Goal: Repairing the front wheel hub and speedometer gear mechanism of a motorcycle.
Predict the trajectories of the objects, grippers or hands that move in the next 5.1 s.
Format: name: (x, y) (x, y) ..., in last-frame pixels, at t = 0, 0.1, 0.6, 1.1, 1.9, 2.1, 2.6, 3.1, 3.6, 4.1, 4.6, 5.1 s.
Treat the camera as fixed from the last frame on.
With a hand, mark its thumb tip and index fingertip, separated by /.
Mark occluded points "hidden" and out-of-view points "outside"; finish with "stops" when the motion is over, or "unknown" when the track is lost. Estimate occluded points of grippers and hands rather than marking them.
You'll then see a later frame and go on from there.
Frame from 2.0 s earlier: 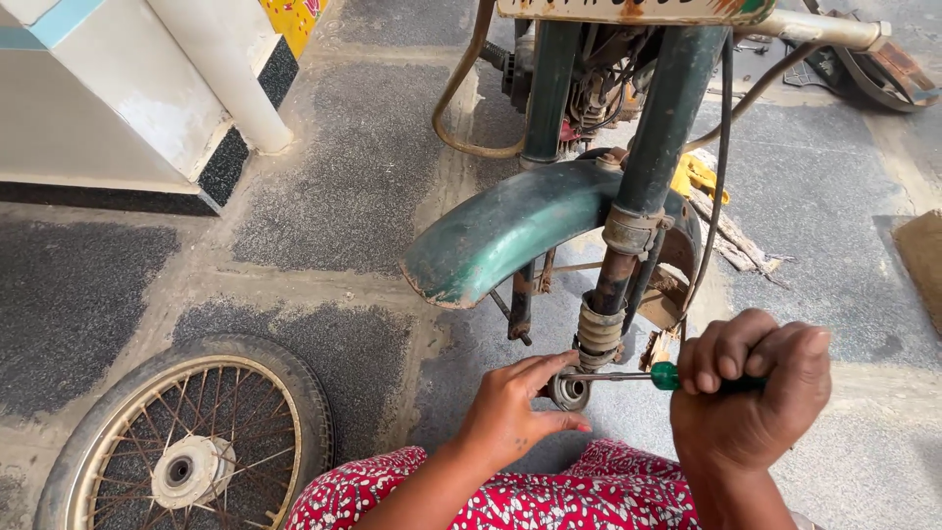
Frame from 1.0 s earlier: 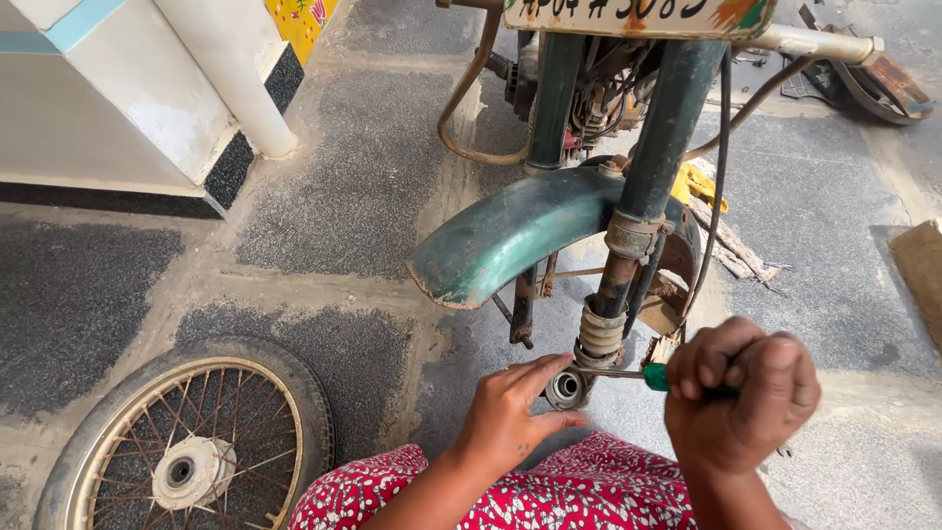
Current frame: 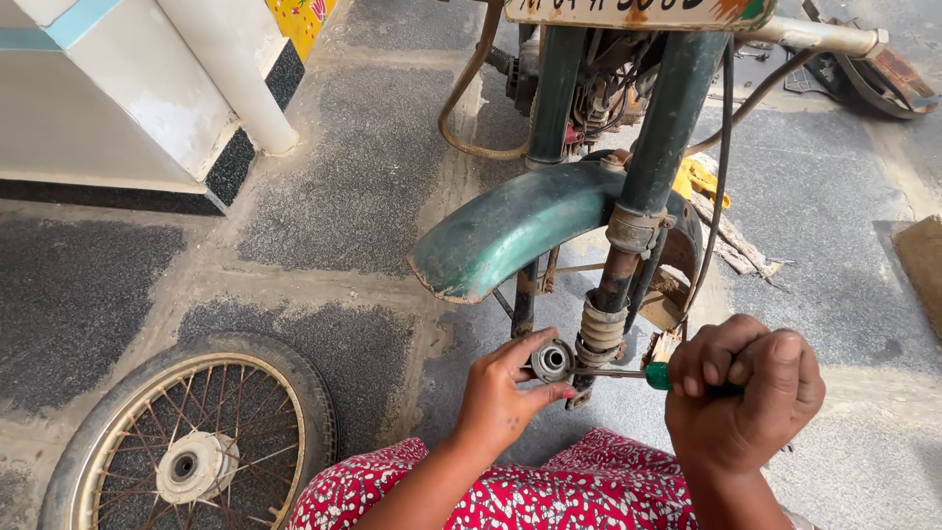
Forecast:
green-handled screwdriver: (658, 375) (658, 379) (640, 378) (626, 387) (634, 381) (637, 376) (626, 392) (617, 404) (604, 400) (597, 410) (593, 406) (593, 414)
grey metal speedometer gear housing: (552, 361) (551, 357) (555, 361) (565, 375) (550, 361) (553, 365) (537, 352) (539, 338) (537, 335) stops
left hand: (576, 392)/(558, 328) (574, 390)/(555, 326) (577, 392)/(560, 330) (582, 409)/(565, 343) (575, 394)/(546, 332) (575, 399)/(549, 336) (533, 342)/(539, 336) (496, 326)/(537, 347) (526, 347)/(536, 341) (510, 332)/(523, 348) (537, 368)/(517, 299) (531, 367)/(518, 309)
right hand: (796, 341)/(744, 385) (798, 344)/(743, 386) (767, 344)/(720, 385) (738, 365)/(696, 401) (745, 339)/(710, 383) (763, 335)/(719, 381) (629, 329)/(623, 332) (560, 344)/(559, 327) (561, 329)/(557, 326) (541, 357)/(536, 321) (553, 339)/(550, 307) (539, 369)/(539, 310)

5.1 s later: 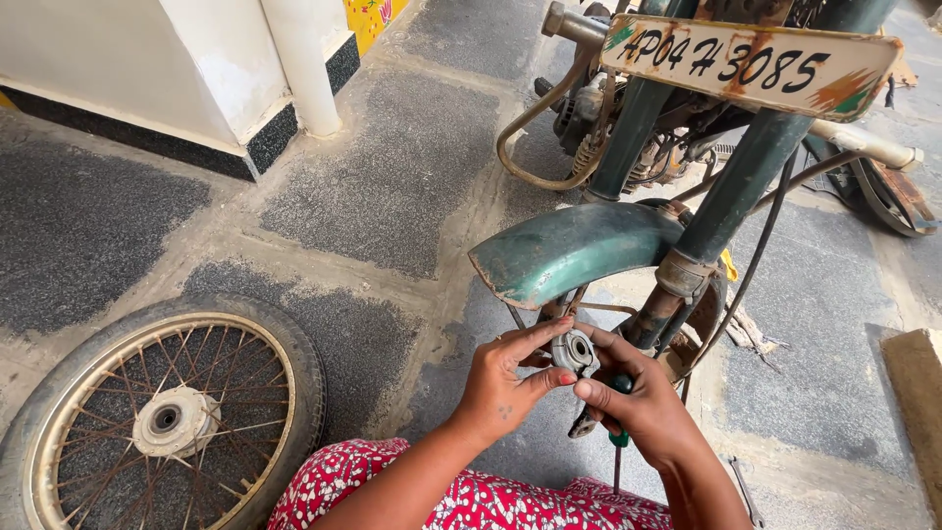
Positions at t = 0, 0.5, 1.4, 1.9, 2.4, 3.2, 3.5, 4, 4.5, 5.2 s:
green-handled screwdriver: (620, 436) (623, 420) (619, 388) (619, 391) (616, 393) (605, 396) (604, 398) (603, 395) (613, 386) (613, 382)
grey metal speedometer gear housing: (574, 352) (574, 354) (572, 353) (573, 353) (574, 357) (569, 368) (567, 370) (569, 366) (569, 344) (563, 347)
left hand: (573, 377)/(571, 320) (573, 375)/(568, 318) (565, 367)/(568, 327) (563, 364)/(567, 332) (557, 361)/(574, 326) (549, 354)/(570, 342) (548, 355)/(556, 329) (549, 346)/(566, 323) (552, 347)/(559, 327) (555, 352)/(558, 330)
right hand: (576, 382)/(578, 328) (572, 388)/(582, 334) (563, 389)/(585, 335) (563, 389)/(592, 332) (557, 404)/(582, 329) (548, 399)/(585, 339) (541, 406)/(568, 337) (544, 394)/(571, 333) (567, 374)/(591, 323) (570, 367)/(582, 336)

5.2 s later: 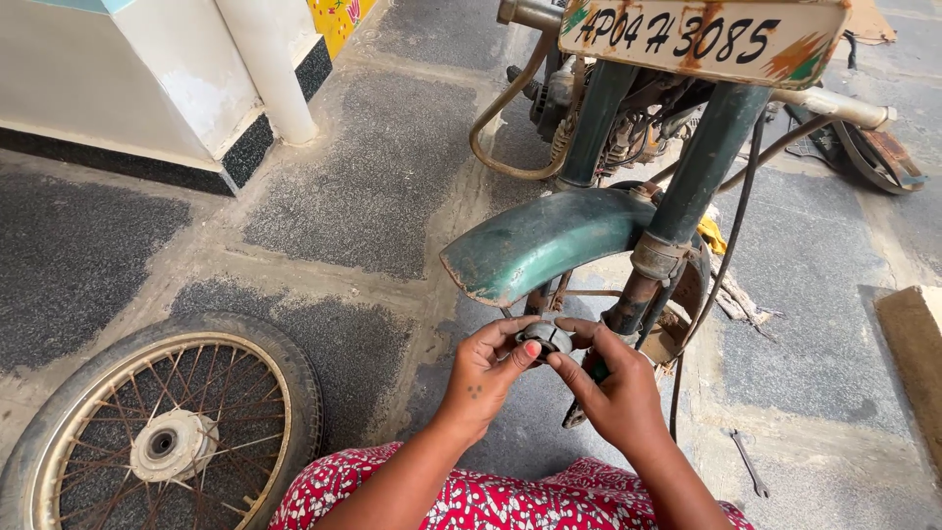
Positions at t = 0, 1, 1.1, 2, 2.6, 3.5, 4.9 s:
green-handled screwdriver: (596, 371) (606, 408) (606, 407) (600, 414) (609, 408) (618, 411) (617, 417)
grey metal speedometer gear housing: (545, 340) (551, 344) (551, 343) (551, 344) (553, 347) (554, 350) (549, 359)
left hand: (537, 346)/(540, 323) (540, 350)/(546, 333) (538, 349)/(546, 333) (547, 354)/(551, 327) (553, 362)/(551, 329) (558, 364)/(556, 336) (552, 361)/(548, 337)
right hand: (552, 360)/(563, 328) (561, 358)/(562, 336) (562, 358)/(562, 337) (566, 357)/(566, 331) (564, 358)/(563, 341) (569, 360)/(565, 338) (558, 376)/(563, 351)

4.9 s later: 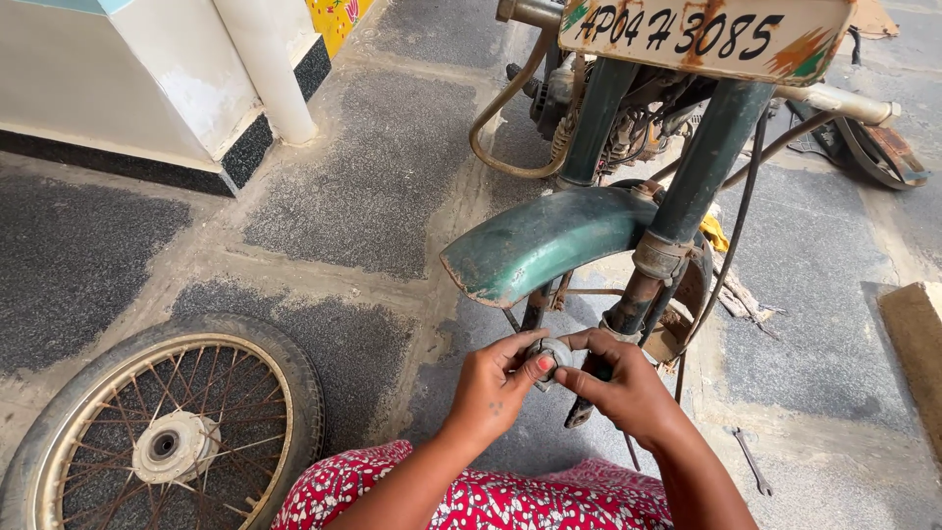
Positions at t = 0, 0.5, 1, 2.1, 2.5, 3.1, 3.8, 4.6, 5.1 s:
green-handled screwdriver: (618, 415) (613, 413) (598, 412) (600, 412) (600, 414) (601, 417) (600, 415) (593, 408) (596, 404)
grey metal speedometer gear housing: (549, 358) (553, 348) (545, 350) (550, 346) (555, 349) (546, 353) (542, 354) (544, 337) (545, 343)
left hand: (552, 360)/(548, 335) (545, 346)/(536, 324) (541, 345)/(544, 322) (554, 367)/(552, 340) (535, 347)/(548, 344) (528, 338)/(540, 340) (524, 336)/(538, 344) (536, 345)/(534, 313) (537, 347)/(540, 323)
right hand: (558, 375)/(563, 350) (560, 362)/(560, 342) (555, 360)/(554, 332) (564, 346)/(561, 342) (575, 339)/(561, 333) (573, 341)/(557, 329) (560, 358)/(553, 338) (558, 353)/(556, 320) (559, 357)/(552, 321)

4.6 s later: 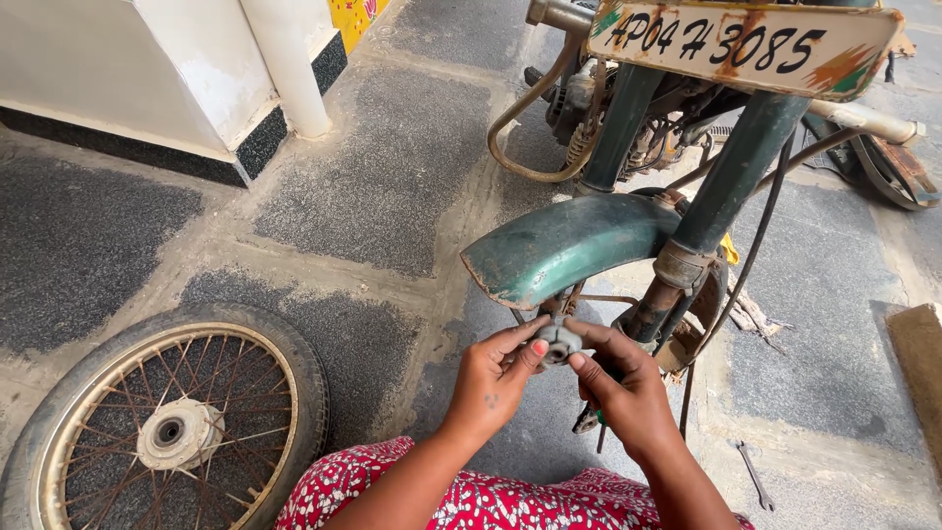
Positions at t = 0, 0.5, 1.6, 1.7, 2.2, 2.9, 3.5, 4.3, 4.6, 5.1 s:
grey metal speedometer gear housing: (556, 342) (557, 347) (555, 339) (557, 340) (549, 339) (550, 350) (541, 344) stops
left hand: (548, 349)/(547, 316) (550, 351)/(553, 327) (554, 352)/(546, 314) (554, 350)/(548, 314) (549, 347)/(538, 317) (550, 358)/(548, 323) (517, 345)/(540, 317) (551, 361)/(535, 312) stops
right hand: (569, 358)/(569, 325) (570, 362)/(564, 325) (571, 350)/(573, 331) (572, 349)/(573, 331) (566, 355)/(572, 335) (575, 352)/(569, 339) (585, 342)/(579, 339) (591, 339)/(586, 333) stops

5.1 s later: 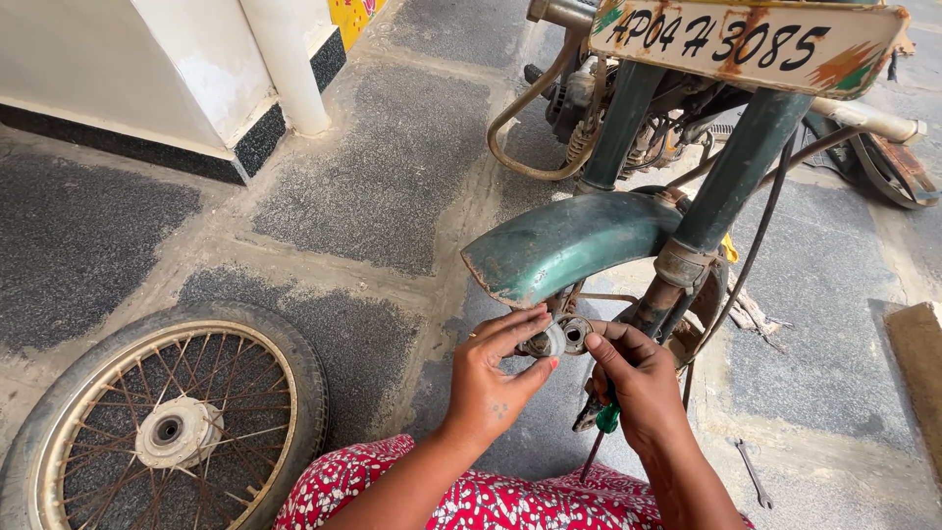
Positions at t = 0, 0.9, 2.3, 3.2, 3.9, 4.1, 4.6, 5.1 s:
green-handled screwdriver: (608, 418) (601, 419) (601, 374) (597, 380) (605, 374) (607, 374) (613, 396) (602, 375)
round metal speedometer inner gear: (574, 336) (564, 340) (557, 344) (556, 341) (559, 346) (562, 347) (566, 337) (560, 343)
left hand: (553, 362)/(549, 314) (554, 359)/(541, 307) (542, 342)/(545, 323) (523, 328)/(551, 317) (524, 328)/(554, 319) (527, 330)/(557, 320) (524, 326)/(551, 313) (532, 333)/(552, 315)
right hand: (591, 338)/(588, 332) (579, 344)/(575, 335) (562, 355)/(571, 339) (554, 359)/(564, 349) (566, 357)/(571, 332) (568, 359)/(571, 339) (577, 351)/(577, 335) (568, 353)/(573, 338)

